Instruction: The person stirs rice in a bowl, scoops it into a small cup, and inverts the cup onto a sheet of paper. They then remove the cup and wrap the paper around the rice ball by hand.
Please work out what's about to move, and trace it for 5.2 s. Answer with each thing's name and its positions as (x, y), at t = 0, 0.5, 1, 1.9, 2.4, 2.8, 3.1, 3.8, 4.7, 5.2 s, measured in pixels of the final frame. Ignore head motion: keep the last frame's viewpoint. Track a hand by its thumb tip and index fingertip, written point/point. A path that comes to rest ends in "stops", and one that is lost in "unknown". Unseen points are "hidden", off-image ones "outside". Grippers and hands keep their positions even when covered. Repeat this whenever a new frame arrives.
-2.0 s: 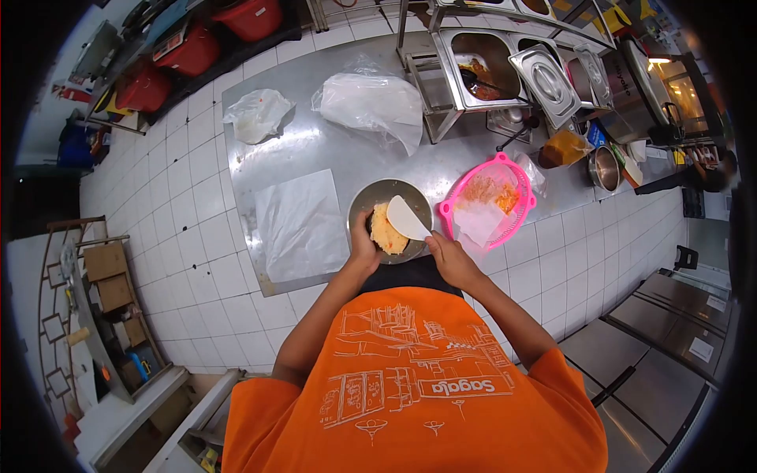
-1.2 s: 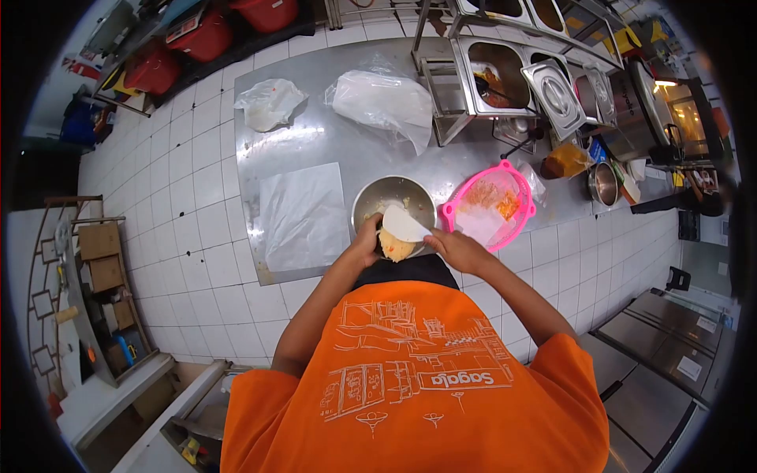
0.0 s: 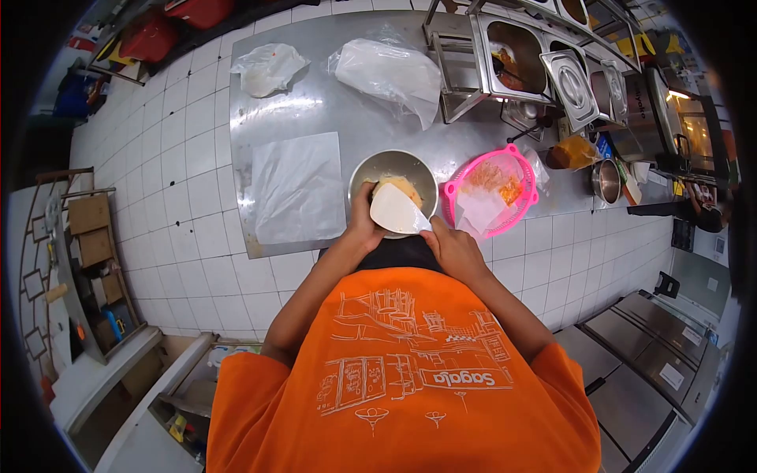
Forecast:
white rice paddle: (397, 210) (421, 198) (432, 196) (399, 213) (387, 222) (402, 197) (424, 193) (420, 203) (414, 196) (400, 201)
small black cup: (378, 199) (379, 204) (381, 201) (380, 203) (380, 206) (383, 221) (374, 200) (373, 196) (379, 203) (370, 201)
yellow rice ball: (400, 190) (384, 199) (386, 200) (400, 197) (391, 198) (391, 223) (376, 201) (375, 190) (390, 202) (378, 198)
left hand: (371, 181)/(396, 180) (356, 180)/(377, 174) (364, 177)/(384, 176) (375, 182)/(390, 184) (362, 188)/(385, 188) (366, 182)/(392, 185) (341, 180)/(365, 170) (356, 178)/(382, 169) (364, 184)/(383, 176) (349, 187)/(369, 177)
right hand: (421, 234)/(434, 228) (440, 222)/(431, 239) (450, 218)/(445, 227) (420, 236)/(427, 230) (418, 243)/(425, 232) (422, 219)/(434, 220) (452, 209)/(447, 244) (440, 226)/(443, 224) (433, 231)/(441, 223) (423, 230)/(435, 216)

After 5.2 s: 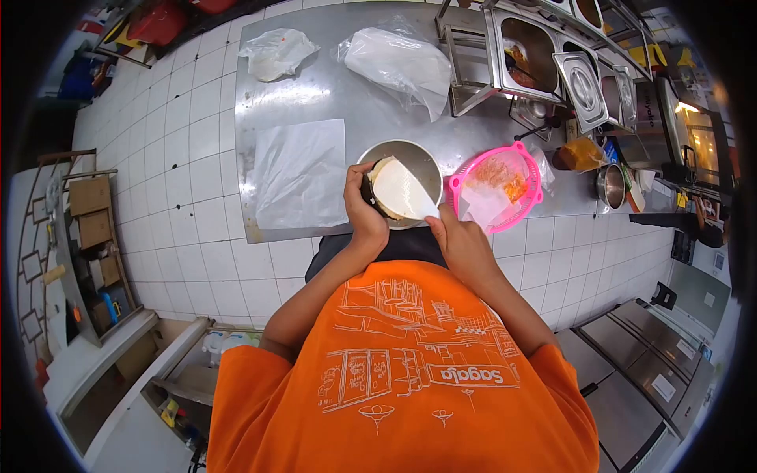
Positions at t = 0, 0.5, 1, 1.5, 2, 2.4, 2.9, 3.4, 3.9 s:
white rice paddle: (405, 192) (409, 179) (412, 185) (401, 202) (405, 187) (416, 180) stops
small black cup: (374, 189) (389, 204) (387, 190) (386, 187) (345, 208) (362, 206) (308, 200) (281, 171) hidden
yellow rice ball: (382, 187) (395, 207) (396, 195) (391, 175) (346, 205) (362, 203) (301, 193) hidden hidden
left hand: (354, 174)/(374, 164) (380, 157)/(409, 167) (379, 160)/(404, 161) (370, 172)/(398, 169) (321, 195)/(342, 182) (338, 189)/(357, 182) (272, 206)/(260, 171) (257, 191)/(248, 166) (261, 180)/(253, 156)
right hand: (426, 221)/(439, 208) (439, 198)/(446, 199) (437, 208)/(433, 207) (439, 224)/(438, 221) (436, 196)/(441, 179) (353, 238)/(368, 174) (297, 215)/(319, 179) (274, 180)/(284, 149) (275, 167)/(272, 160)

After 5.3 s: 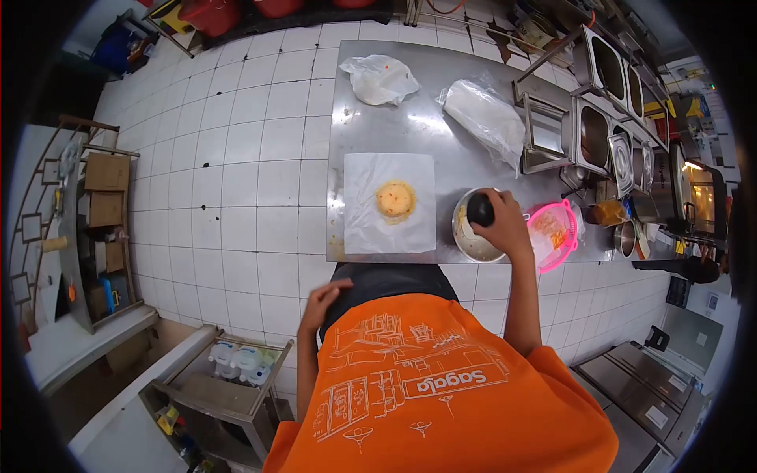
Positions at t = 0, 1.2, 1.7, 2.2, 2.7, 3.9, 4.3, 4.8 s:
left hand: (338, 290)/(348, 285) (377, 172)/(372, 168) (363, 189)/(363, 188) (366, 204)/(369, 202) (366, 209)/(370, 207) (379, 215)/(374, 205) (384, 213)/(376, 200) (376, 198)/(368, 182)
right hand: (475, 230)/(480, 195) (415, 178)/(415, 171) (434, 192)/(430, 188) (422, 198)/(415, 188) (418, 206)/(417, 204) (410, 219)/(415, 207) (407, 203)/(413, 203) (411, 196)/(415, 186)

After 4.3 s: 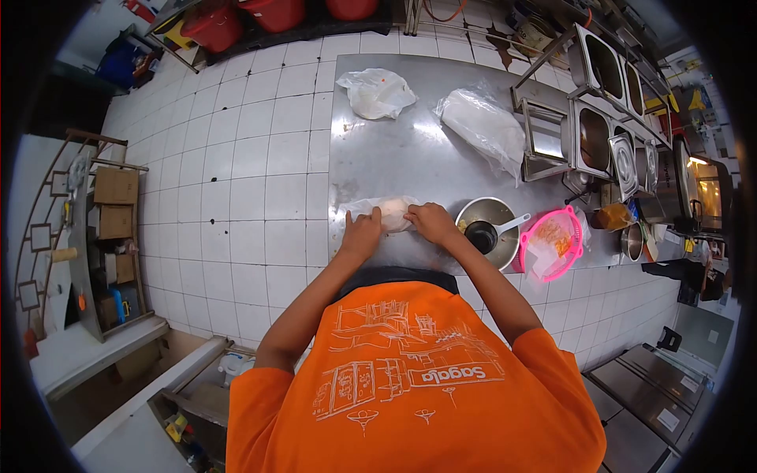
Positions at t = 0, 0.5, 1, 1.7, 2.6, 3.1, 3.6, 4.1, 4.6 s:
white wrapping paper sheet: (392, 214) (391, 212) (391, 211) (390, 221) (393, 213) (415, 226) (516, 322) (584, 350) (641, 344)
yellow rice ball: (394, 212) (391, 211) (391, 211) (390, 221) (393, 212) (415, 226) (509, 316) (577, 344) (636, 343)
left hand: (383, 227)/(375, 215) (375, 212)/(368, 197) (371, 211)/(368, 202) (366, 236)/(375, 220) (375, 215)/(374, 208) (396, 217)/(394, 216) (509, 307)/(513, 287) (580, 337)/(581, 327) (644, 327)/(636, 336)
right hand: (406, 217)/(412, 217) (411, 210)/(414, 199) (412, 207)/(415, 197) (414, 236)/(409, 218) (414, 210)/(413, 206) (426, 226)/(433, 214) (529, 328)/(532, 325) (594, 366)/(593, 365) (647, 350)/(646, 353)

